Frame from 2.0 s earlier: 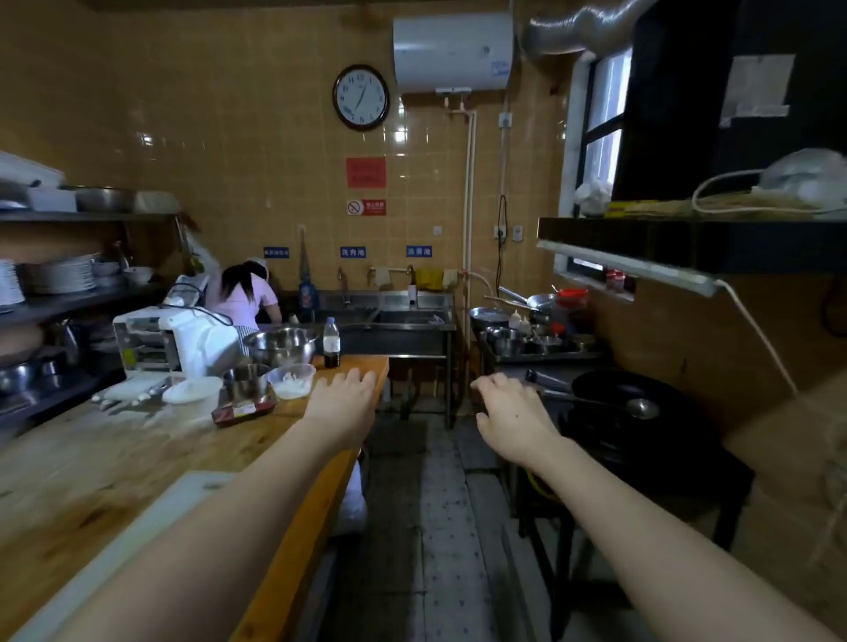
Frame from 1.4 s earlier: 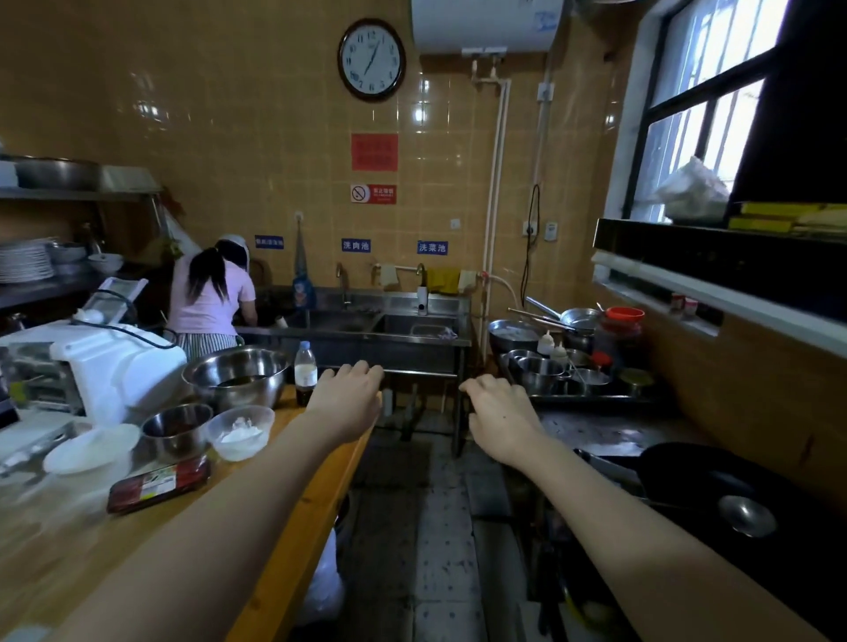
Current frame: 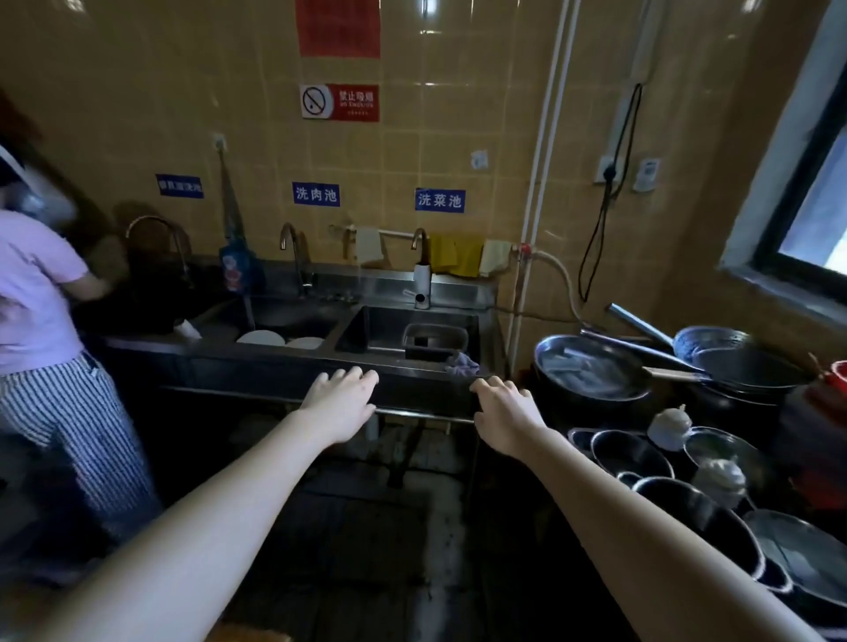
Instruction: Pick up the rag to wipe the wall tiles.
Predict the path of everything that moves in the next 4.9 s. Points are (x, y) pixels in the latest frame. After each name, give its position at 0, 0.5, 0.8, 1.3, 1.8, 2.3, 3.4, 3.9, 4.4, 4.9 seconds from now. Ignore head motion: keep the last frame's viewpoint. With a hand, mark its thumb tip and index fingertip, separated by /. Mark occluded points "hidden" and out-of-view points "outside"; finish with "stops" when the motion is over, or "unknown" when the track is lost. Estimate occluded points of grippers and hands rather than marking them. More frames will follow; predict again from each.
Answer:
gray rag: (462, 367) (462, 367) (462, 367) (462, 367) (452, 364) (466, 373) (677, 458) outside outside hidden
left hand: (375, 399)/(374, 376) (400, 363)/(396, 353) (404, 352)/(403, 343) (405, 348)/(405, 343) (413, 351)/(414, 347) (428, 349)/(429, 344) (585, 400)/(598, 389) (826, 572)/(846, 555) outside outside
right hand: (481, 411)/(476, 384) (477, 372)/(475, 358) (465, 362)/(465, 350) (464, 361)/(462, 345) (460, 364)/(457, 352) (477, 366)/(470, 353) (710, 460)/(699, 434) outside unknown

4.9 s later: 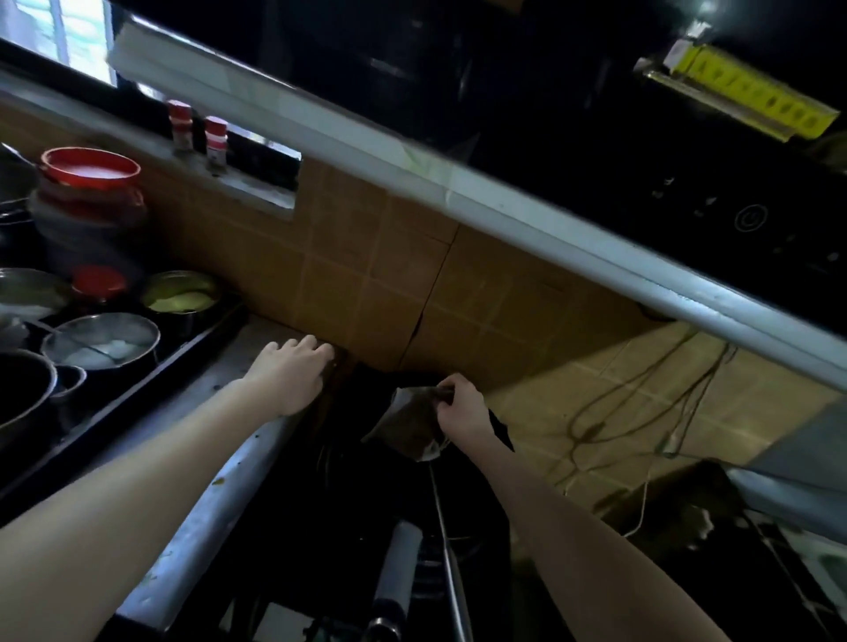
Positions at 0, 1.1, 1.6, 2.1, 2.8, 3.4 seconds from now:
gray rag: (410, 422) (459, 312) (476, 287) (491, 264) (489, 291) (501, 233)
left hand: (324, 367)/(332, 350) (363, 356)/(363, 338) (366, 356)/(366, 337) (380, 350)/(377, 321) (371, 342)/(369, 315) (367, 337)/(364, 313)
right hand: (442, 400)/(436, 392) (495, 275)/(496, 270) unknown

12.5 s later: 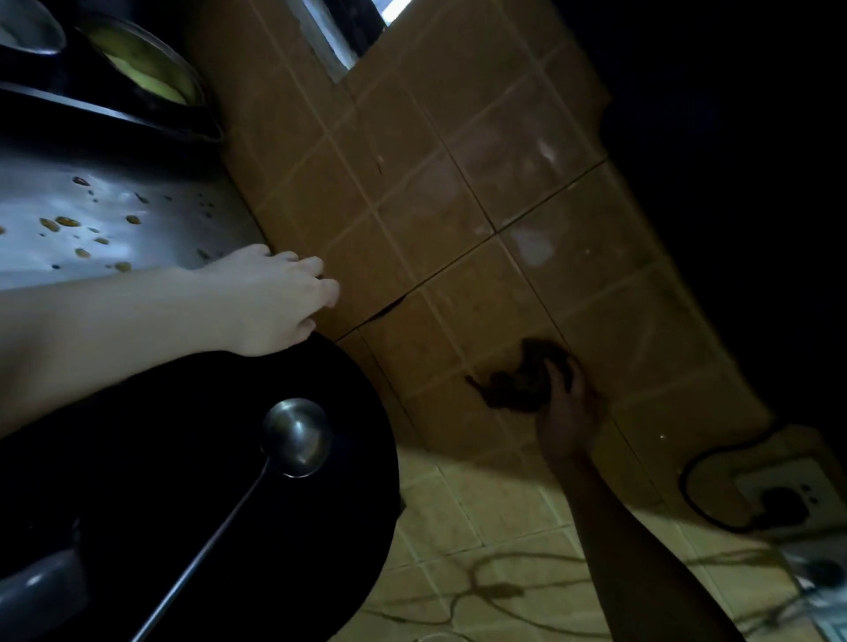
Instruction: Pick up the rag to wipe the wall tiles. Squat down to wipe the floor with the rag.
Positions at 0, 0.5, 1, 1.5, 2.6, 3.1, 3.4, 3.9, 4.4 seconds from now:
gray rag: hidden hidden (502, 531) outside outside outside outside outside outside

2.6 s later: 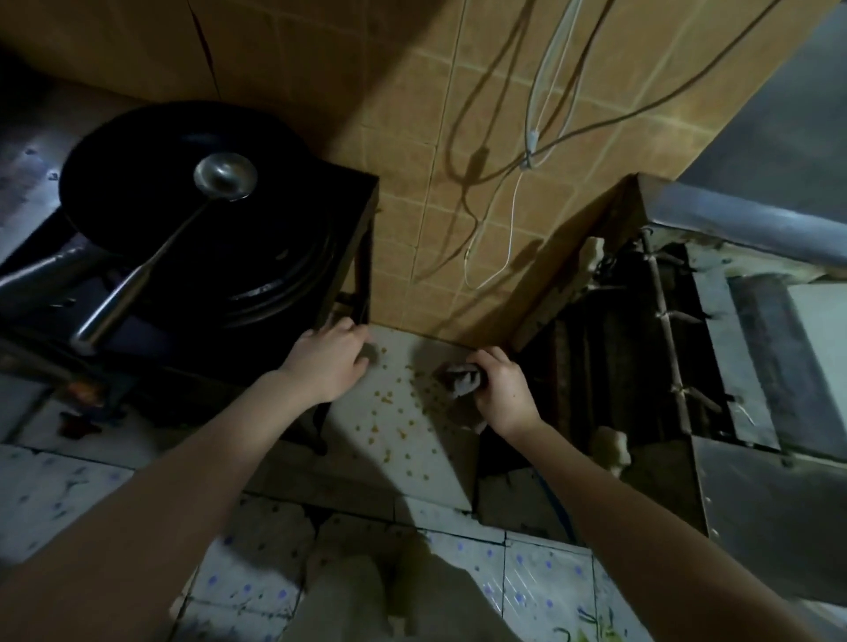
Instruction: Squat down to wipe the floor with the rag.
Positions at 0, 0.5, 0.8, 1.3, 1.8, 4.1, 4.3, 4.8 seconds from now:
gray rag: (462, 390) (433, 385) (427, 388) (405, 380) (383, 376) (402, 356) (426, 360) (388, 356)
left hand: (369, 352)/(375, 333) (375, 376)/(379, 365) (376, 388)/(379, 379) (362, 395)/(366, 386) (358, 395)/(359, 383) (362, 397)/(363, 392) stops
right hand: (478, 387)/(464, 370) (443, 378)/(443, 376) (437, 378)/(437, 374) (414, 370)/(412, 366) (393, 358)/(392, 358) (404, 364)/(400, 352) (429, 367)/(427, 357) (386, 367)/(379, 360)

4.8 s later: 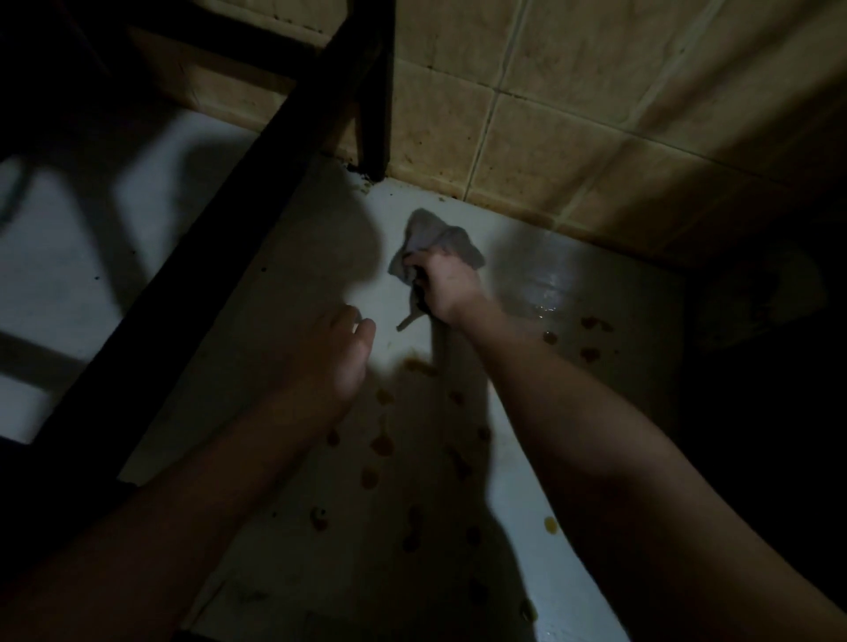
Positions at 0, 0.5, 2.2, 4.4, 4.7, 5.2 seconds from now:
gray rag: (430, 252) (478, 256) (598, 355) (471, 412) (394, 396) (448, 446)
left hand: (356, 352)/(365, 325) (347, 365)/(356, 335) (387, 403)/(393, 384) (302, 483)/(315, 471) (279, 505)/(292, 474) (308, 482)/(319, 456)
right hand: (424, 280)/(408, 259) (473, 283)/(480, 246) (587, 390)/(592, 353) (451, 472)/(449, 410) (391, 459)/(369, 406) (454, 504)/(438, 451)

